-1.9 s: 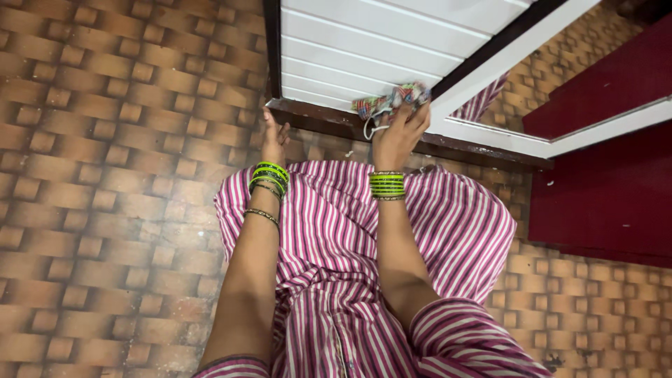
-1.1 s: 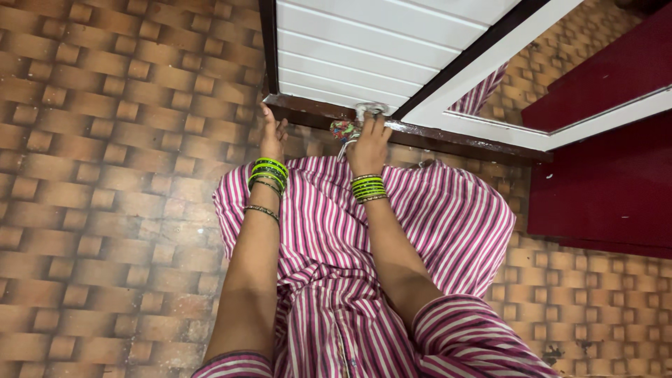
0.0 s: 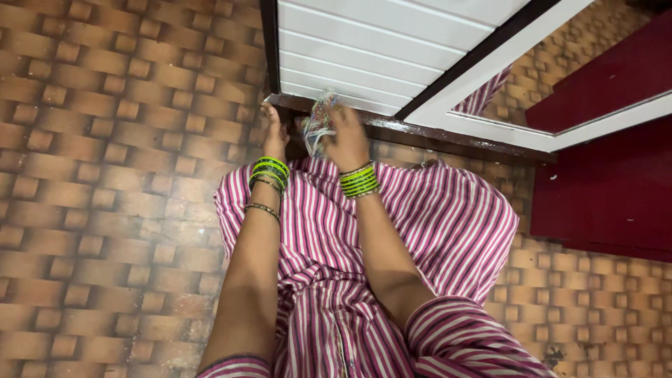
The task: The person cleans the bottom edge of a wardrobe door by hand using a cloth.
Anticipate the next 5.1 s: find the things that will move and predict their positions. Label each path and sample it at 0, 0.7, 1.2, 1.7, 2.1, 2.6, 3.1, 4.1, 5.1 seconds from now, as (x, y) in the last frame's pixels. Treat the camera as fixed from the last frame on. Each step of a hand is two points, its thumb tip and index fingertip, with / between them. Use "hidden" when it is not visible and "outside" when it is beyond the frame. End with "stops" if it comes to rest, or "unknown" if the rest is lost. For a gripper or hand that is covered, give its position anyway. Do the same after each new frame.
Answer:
multicolored patterned cloth: (320, 120) (349, 110) (294, 108) (277, 103) (350, 122) (420, 141) (414, 136) (349, 69) (324, 101)
left hand: (269, 110)/(264, 107) (269, 113)/(264, 106) (277, 109)/(263, 101) (278, 117)/(287, 112) (279, 116)/(268, 108) (279, 118)/(268, 110) (288, 115)/(268, 107) (280, 117)/(264, 110) (288, 118)/(273, 108)
right hand: (327, 136)/(327, 104) (353, 137)/(358, 108) (305, 135)/(295, 111) (295, 128)/(284, 106) (359, 146)/(355, 119) (426, 153)/(435, 135) (412, 154)/(425, 135) (361, 91)/(363, 62) (345, 117)/(330, 92)

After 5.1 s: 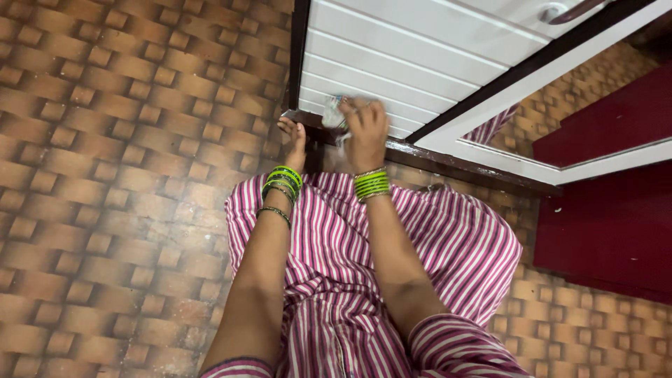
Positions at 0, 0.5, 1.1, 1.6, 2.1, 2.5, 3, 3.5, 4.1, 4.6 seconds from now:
multicolored patterned cloth: (338, 111) (433, 4) (339, 110) (357, 79) (337, 86) (325, 91) (357, 122) (412, 143) (372, 114) (360, 123)
right hand: (357, 129)/(344, 103) outside (335, 131)/(325, 112) (361, 104)/(346, 92) unknown

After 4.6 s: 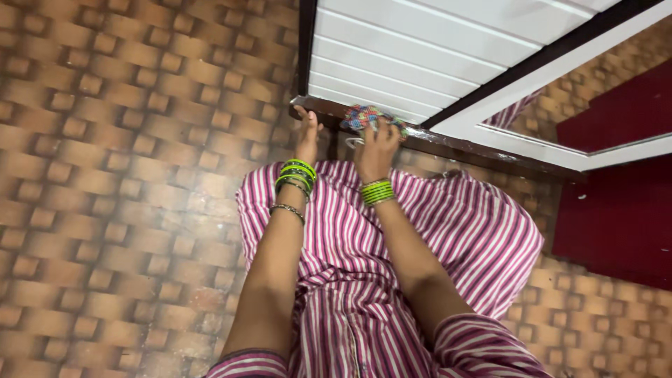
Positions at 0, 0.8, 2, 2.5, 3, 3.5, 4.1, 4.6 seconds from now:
multicolored patterned cloth: (370, 119) (381, 127) (458, 126) (479, 129) (398, 139) (379, 139) (343, 130) (371, 153)
left hand: (310, 116)/(298, 108) (311, 115)/(298, 106) (317, 117)/(305, 104) (354, 150)/(344, 112) (359, 145)/(350, 113) (377, 176)/(371, 147) (342, 140)/(333, 123) (359, 159)/(363, 147)
right hand: (364, 143)/(368, 125) (382, 152)/(381, 137) (436, 141)/(461, 123) (440, 141)/(471, 136) (396, 158)/(412, 137) (390, 144)/(387, 131) (394, 156)/(398, 139) (386, 149)/(376, 146)

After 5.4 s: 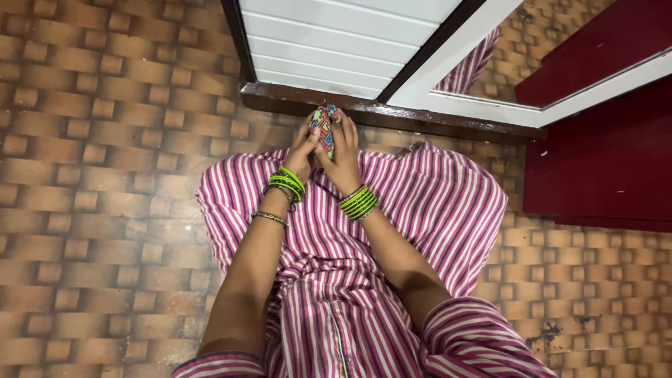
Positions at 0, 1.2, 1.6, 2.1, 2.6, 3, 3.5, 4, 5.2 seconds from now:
multicolored patterned cloth: (324, 127) (392, 2) (322, 70) (354, 37) (407, 9) (319, 100) (324, 33) hidden (310, 103)
left hand: (316, 130)/(318, 112) (254, 119)/(280, 113) (256, 120)/(279, 115) (268, 118)/(291, 110) (263, 118)/(289, 111) (268, 117)/(290, 112) (271, 115)/(290, 110) (264, 120)/(284, 109) (264, 119)/(276, 105)
right hand: (317, 145)/(330, 118) (368, 13)/outside (325, 88)/(309, 71) (353, 64)/(338, 45) (384, 19)/outside (322, 124)/(309, 103) (335, 67)/(321, 52) unknown

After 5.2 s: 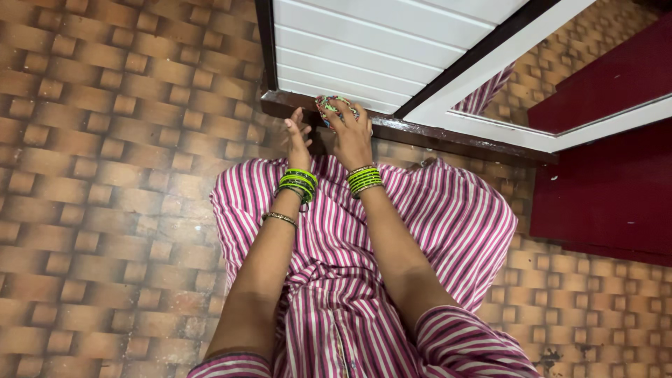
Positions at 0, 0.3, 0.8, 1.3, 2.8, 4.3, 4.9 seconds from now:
multicolored patterned cloth: (336, 108) (358, 115) (367, 119) stops
left hand: (288, 120)/(299, 108) (288, 120)/(298, 107) (288, 120)/(303, 105) (300, 119)/(307, 105) (332, 135)/(313, 105) stops
right hand: (342, 134)/(323, 107) (355, 148)/(348, 111) (369, 148)/(361, 112) stops

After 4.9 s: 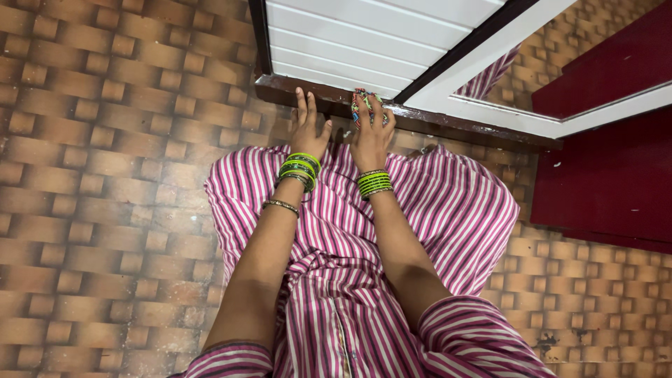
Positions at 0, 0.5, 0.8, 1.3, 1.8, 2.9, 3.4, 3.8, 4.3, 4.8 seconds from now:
multicolored patterned cloth: (365, 105) (365, 105) (365, 105) (365, 105) (390, 113) (376, 111) (288, 84) (379, 107) (346, 97) (310, 97)
left hand: (329, 123)/(308, 90) (329, 123)/(308, 91) (329, 122)/(309, 90) (329, 123)/(309, 90) (330, 124)/(311, 89) (328, 122)/(310, 88) (282, 104)/(283, 94) (288, 103)/(297, 94) (284, 99)/(291, 85) (282, 99)/(287, 84)
right hand: (363, 133)/(359, 97) (362, 132)/(360, 97) (361, 133)/(359, 97) (363, 134)/(359, 97) (394, 137)/(392, 106) (369, 128)/(376, 103) (288, 105)/(289, 82) (381, 126)/(376, 100) (346, 116)/(347, 87) (315, 112)/(309, 88)

